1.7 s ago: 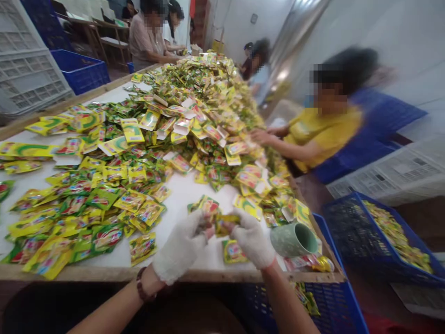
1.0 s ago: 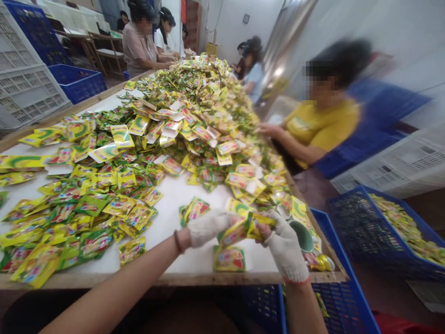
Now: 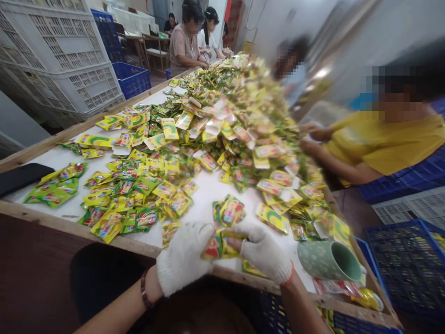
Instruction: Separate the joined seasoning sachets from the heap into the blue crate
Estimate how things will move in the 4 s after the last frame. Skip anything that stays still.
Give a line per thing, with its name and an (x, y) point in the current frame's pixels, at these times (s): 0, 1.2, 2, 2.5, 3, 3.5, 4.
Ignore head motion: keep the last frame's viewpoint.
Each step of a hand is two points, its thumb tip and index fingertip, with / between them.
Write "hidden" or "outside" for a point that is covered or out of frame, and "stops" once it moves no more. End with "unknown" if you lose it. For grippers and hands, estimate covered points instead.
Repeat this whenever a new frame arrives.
yellow-green sachet pack: (219, 245) (217, 238) hidden hidden (213, 246) (214, 242) (230, 216)
left hand: (203, 253)/(213, 233) (212, 246)/(220, 227) unknown
right hand: (229, 239)/(222, 239) (223, 250)/(213, 260) unknown

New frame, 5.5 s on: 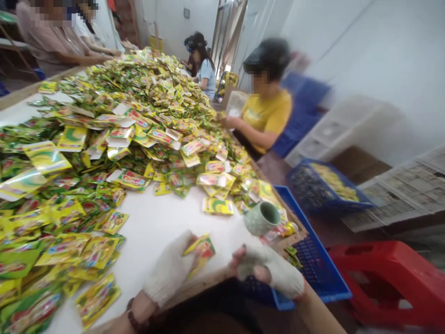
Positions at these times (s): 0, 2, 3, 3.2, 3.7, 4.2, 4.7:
yellow printed sachet sleeve: (200, 253) (164, 270) (165, 270) (165, 270) (165, 270) (157, 254) (163, 254)
green seasoning sachets: hidden (177, 218) (167, 227) (170, 231) (173, 229) (177, 226) (172, 243)
left hand: (199, 245)/(199, 248) (156, 266)/(170, 256) (151, 223)/(148, 231) (160, 226)/(155, 226) (167, 230)/(166, 228) (156, 264)/(149, 243) (159, 261)/(158, 243)
right hand: (253, 271)/(233, 253) (185, 201)/(184, 197) (170, 222)/(173, 223) (172, 224)/(176, 226) (170, 225)/(170, 221) (174, 222)/(172, 221) (169, 233)/(173, 240)

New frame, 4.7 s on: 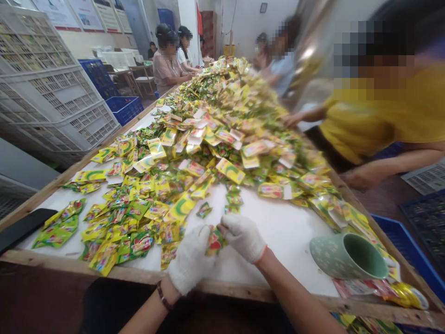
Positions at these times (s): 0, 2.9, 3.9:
yellow printed sachet sleeve: (215, 240) (215, 258) (225, 250)
left hand: (210, 244)/(211, 228) (217, 241)/(214, 245) (188, 237)/(191, 227)

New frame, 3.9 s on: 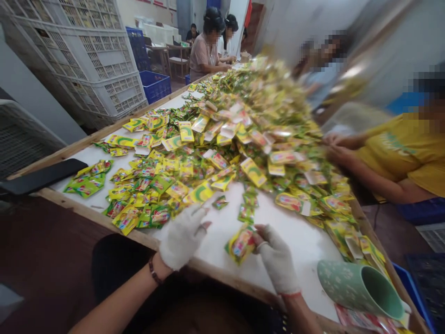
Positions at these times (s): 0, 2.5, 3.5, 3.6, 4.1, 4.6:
yellow printed sachet sleeve: (241, 244) (254, 257) stops
yellow printed sachet sleeve: (200, 194) (200, 194) (204, 186) (204, 190) (216, 197) (213, 214)
green seasoning sachets: hidden (218, 214) (235, 205) (234, 209) stops
left hand: (205, 221)/(209, 213) (215, 207)/(212, 215) (209, 196)/(205, 180) (211, 196)/(206, 179) (215, 202)/(210, 181) (209, 221)/(212, 204)
right hand: (254, 234)/(250, 232) (215, 216)/(220, 216) (235, 202)/(235, 202) (234, 205)/(229, 203) (233, 206)/(228, 204) (236, 204)/(237, 206)

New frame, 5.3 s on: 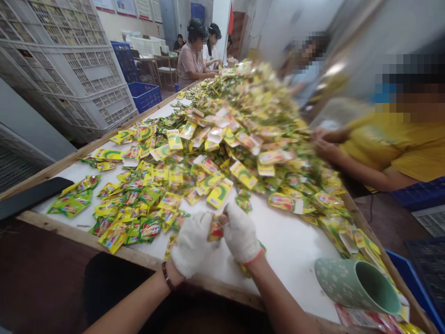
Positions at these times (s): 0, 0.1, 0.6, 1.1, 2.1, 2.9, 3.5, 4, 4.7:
yellow printed sachet sleeve: (216, 227) (215, 227) (216, 226) (215, 246) (214, 257) (216, 256) (217, 256) (236, 247) (248, 256)
left hand: (214, 232)/(211, 219) (213, 230)/(209, 217) (211, 232)/(211, 216) (217, 235)/(216, 228) (216, 240)/(214, 232) (217, 238)/(215, 234) (216, 242)/(217, 245) (193, 227)/(201, 223) (178, 218)/(179, 221)
right hand: (224, 214)/(221, 213) (225, 217)/(222, 211) (228, 227)/(224, 226) (227, 235)/(228, 243) (231, 241)/(230, 238) (225, 240)/(221, 244) (229, 248)/(222, 244) (247, 235)/(244, 235) (241, 218)/(242, 217)

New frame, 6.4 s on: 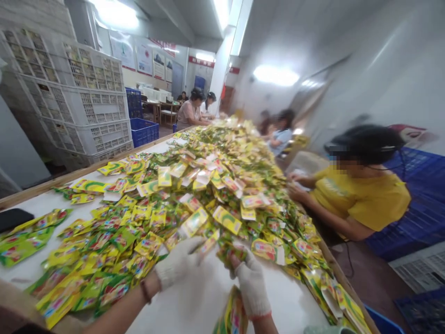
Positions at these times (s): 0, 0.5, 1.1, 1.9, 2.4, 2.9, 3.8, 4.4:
green seasoning sachets: (230, 252) (212, 266) (208, 283) hidden hidden hidden hidden hidden
yellow printed sachet sleeve: (208, 244) (195, 270) (192, 289) (193, 284) (186, 314) (189, 328) (192, 329) (249, 318)
left hand: (208, 249)/(213, 244) (187, 275)/(194, 252) (185, 301)/(194, 273) (191, 296)/(197, 264) (185, 296)/(182, 282) (186, 299)/(188, 302) (182, 299)/(191, 300) (175, 281)/(181, 273)
right hand: (231, 253)/(230, 250) (212, 257)/(211, 260) (205, 282)/(206, 286) (196, 294)/(192, 302) (200, 290)/(200, 283) (203, 303)/(197, 305) (209, 315)/(198, 315) (192, 291)/(189, 279)

